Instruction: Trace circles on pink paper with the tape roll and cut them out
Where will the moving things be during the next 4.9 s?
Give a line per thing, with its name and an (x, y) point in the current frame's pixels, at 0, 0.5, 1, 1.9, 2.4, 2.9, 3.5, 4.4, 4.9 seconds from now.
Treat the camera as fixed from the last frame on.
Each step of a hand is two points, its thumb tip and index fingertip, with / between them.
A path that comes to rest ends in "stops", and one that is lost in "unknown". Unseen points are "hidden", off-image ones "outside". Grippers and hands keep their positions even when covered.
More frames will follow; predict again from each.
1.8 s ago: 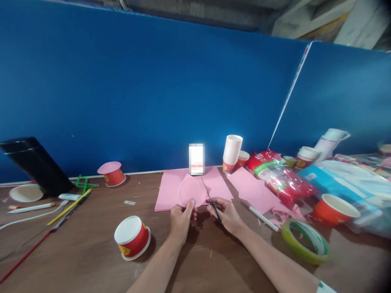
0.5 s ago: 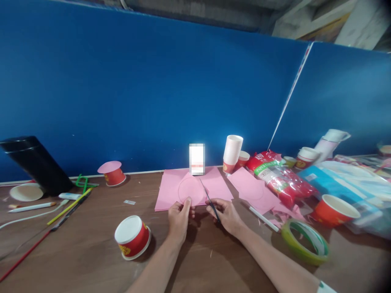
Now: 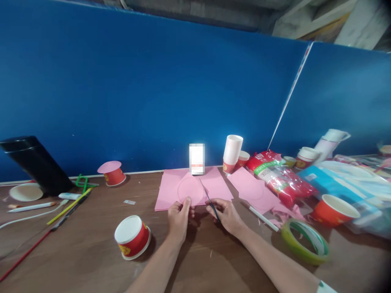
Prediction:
black-handled scissors: (210, 203) (210, 202) (211, 202) (220, 197) (216, 197) (226, 191) (217, 193) stops
pink paper piece with traced circle: (189, 191) (188, 191) (188, 191) (203, 198) (201, 197) (183, 190) (188, 189) (190, 189) (190, 191)
left hand: (191, 197)/(191, 204) (189, 197)/(189, 203) (189, 196)/(188, 203) (201, 203)/(198, 211) (206, 205)/(202, 205) (190, 197)/(187, 196) (189, 197)/(187, 197) (193, 197)/(190, 204) (193, 198)/(190, 201)
right hand: (207, 208)/(204, 204) (206, 209)/(205, 206) (207, 207)/(206, 205) (212, 204)/(214, 192) (208, 204)/(211, 194) (220, 193)/(222, 186) (216, 197)/(215, 188) (215, 198)/(213, 190) (215, 198)/(213, 191)

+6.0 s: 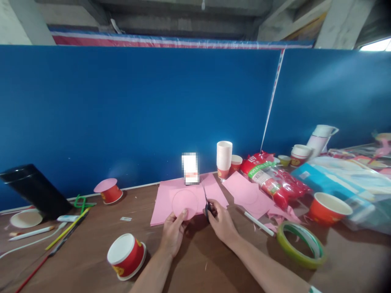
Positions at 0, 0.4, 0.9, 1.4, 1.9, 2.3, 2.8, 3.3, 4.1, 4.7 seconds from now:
right hand: (208, 210)/(206, 202) (207, 210)/(205, 202) (206, 210)/(204, 203) (206, 211)/(204, 204) (206, 211)/(204, 205) (205, 212)/(204, 205) (205, 212)/(203, 205) (206, 212)/(204, 205) (201, 215)/(202, 205) (199, 216)/(201, 207)

